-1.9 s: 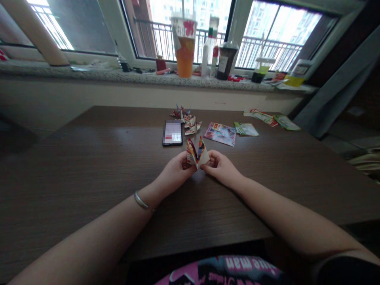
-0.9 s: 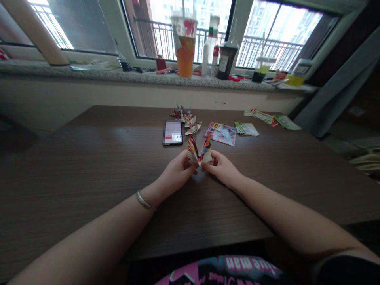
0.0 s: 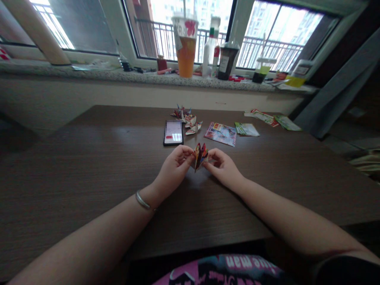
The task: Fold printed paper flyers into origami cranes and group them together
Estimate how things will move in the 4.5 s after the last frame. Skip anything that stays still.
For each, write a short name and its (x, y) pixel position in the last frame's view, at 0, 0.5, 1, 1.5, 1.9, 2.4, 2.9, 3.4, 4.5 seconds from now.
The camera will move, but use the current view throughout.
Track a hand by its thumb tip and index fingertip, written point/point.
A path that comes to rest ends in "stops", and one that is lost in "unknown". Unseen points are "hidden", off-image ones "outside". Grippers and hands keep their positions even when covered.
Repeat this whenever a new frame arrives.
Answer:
partly folded printed paper flyer: (200, 156) (201, 159) (200, 161) (200, 162) (201, 164) (201, 164) (201, 168) (200, 170) (200, 174)
left hand: (198, 157)/(194, 156) (199, 159)/(196, 157) (199, 159)/(198, 158) (198, 161)/(198, 161) (199, 162)/(199, 161) (197, 160)/(196, 160) (199, 165)/(200, 166) (200, 164)/(200, 165) (200, 161)/(198, 162)

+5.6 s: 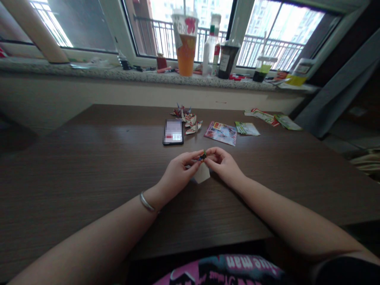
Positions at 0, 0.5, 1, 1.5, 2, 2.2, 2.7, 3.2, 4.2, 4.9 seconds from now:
partly folded printed paper flyer: (201, 169) (201, 169) (201, 169) (203, 166) (202, 165) (203, 165) (203, 165) (204, 166) (207, 163) (205, 165)
left hand: (201, 163)/(204, 152) (200, 163)/(201, 156) (197, 167)/(201, 161) (198, 171)/(201, 157) (196, 167)/(201, 157) (195, 167)/(199, 164) (198, 177)/(203, 163) (197, 182)/(203, 165) (205, 184)/(209, 164) (202, 184)/(203, 164)
right hand: (203, 161)/(205, 156) (203, 160)/(207, 157) (203, 166)/(200, 159) (199, 176)/(198, 154) (200, 178)/(199, 154) (200, 175)/(200, 154) (206, 166)/(200, 163) (207, 164)/(199, 156) (210, 160)/(205, 148) (210, 176)/(208, 166)

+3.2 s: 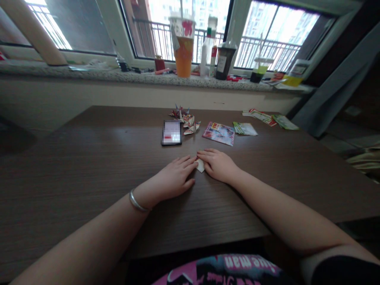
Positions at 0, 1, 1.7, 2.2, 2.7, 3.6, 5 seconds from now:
partly folded printed paper flyer: (200, 165) (204, 162) (201, 164) (197, 170) stops
left hand: (194, 181)/(199, 164) (201, 182)/(205, 163) (198, 182)/(199, 163) (188, 172)/(191, 170) (188, 170)/(187, 171) (189, 170)/(190, 170) (181, 168)/(185, 170)
right hand: (203, 163)/(196, 156) (206, 159)/(202, 148) (206, 174)/(204, 165) (204, 175)/(202, 169) (208, 171)/(208, 172) (203, 170)/(201, 169) (210, 170)/(210, 172)

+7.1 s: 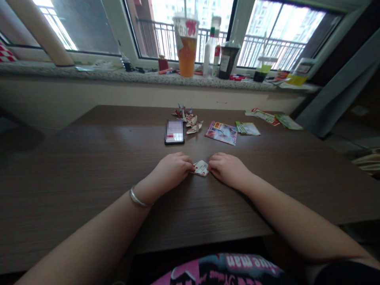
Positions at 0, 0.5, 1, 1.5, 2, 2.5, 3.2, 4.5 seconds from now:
left hand: (189, 169)/(194, 172) (190, 170)/(194, 172) (196, 178)/(203, 173) (196, 181)/(204, 174) (194, 176)/(200, 172) (197, 172)/(200, 166) (197, 168)/(199, 167) (205, 174)/(201, 157)
right hand: (210, 169)/(210, 172) (215, 167)/(213, 170) (215, 167)/(211, 170) (215, 170)/(211, 172) (211, 170)/(209, 171) (207, 170)/(202, 168) (204, 169)/(199, 156) (206, 164)/(203, 156)

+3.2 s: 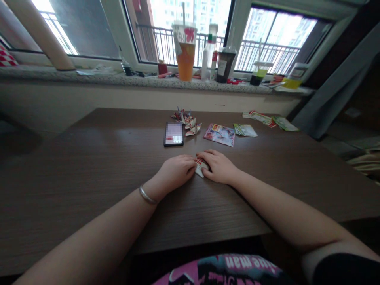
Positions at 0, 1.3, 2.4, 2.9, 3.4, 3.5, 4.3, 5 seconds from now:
partly folded printed paper flyer: (200, 168) (201, 167) (204, 159) (204, 156) (204, 154) (204, 154) (205, 158) (205, 158)
left hand: (195, 168)/(197, 167) (203, 174)/(200, 158) (203, 160)/(200, 150) (200, 159)/(201, 149) (198, 157)/(204, 155) (199, 157)/(203, 156) (201, 159)/(204, 159) (196, 162)/(200, 161)
right hand: (202, 169)/(197, 156) (204, 164)/(201, 157) (205, 163)/(203, 149) (208, 161)/(204, 148) (206, 157)/(209, 156) (207, 157)/(209, 156) (208, 158)/(205, 158) (212, 158)/(208, 159)

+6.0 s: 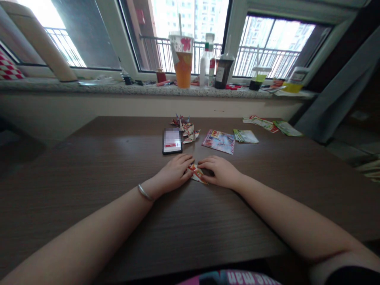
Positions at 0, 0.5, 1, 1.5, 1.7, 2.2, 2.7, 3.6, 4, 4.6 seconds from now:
left hand: (193, 171)/(195, 161) (193, 176)/(196, 164) (191, 170)/(196, 160) (190, 165)/(195, 163) (191, 169)/(198, 170) (193, 175)/(200, 172) (195, 174)/(197, 176) (194, 174)/(198, 168) (193, 172)/(194, 165) (190, 169)/(192, 161)
right hand: (201, 178)/(197, 169) (203, 172)/(197, 165) (201, 176)/(196, 170) (208, 166)/(198, 166) (206, 170)/(198, 168) (206, 171)/(198, 166) (205, 168)/(199, 163) (203, 170)/(203, 164) (203, 171)/(201, 162) (202, 171)/(199, 159)

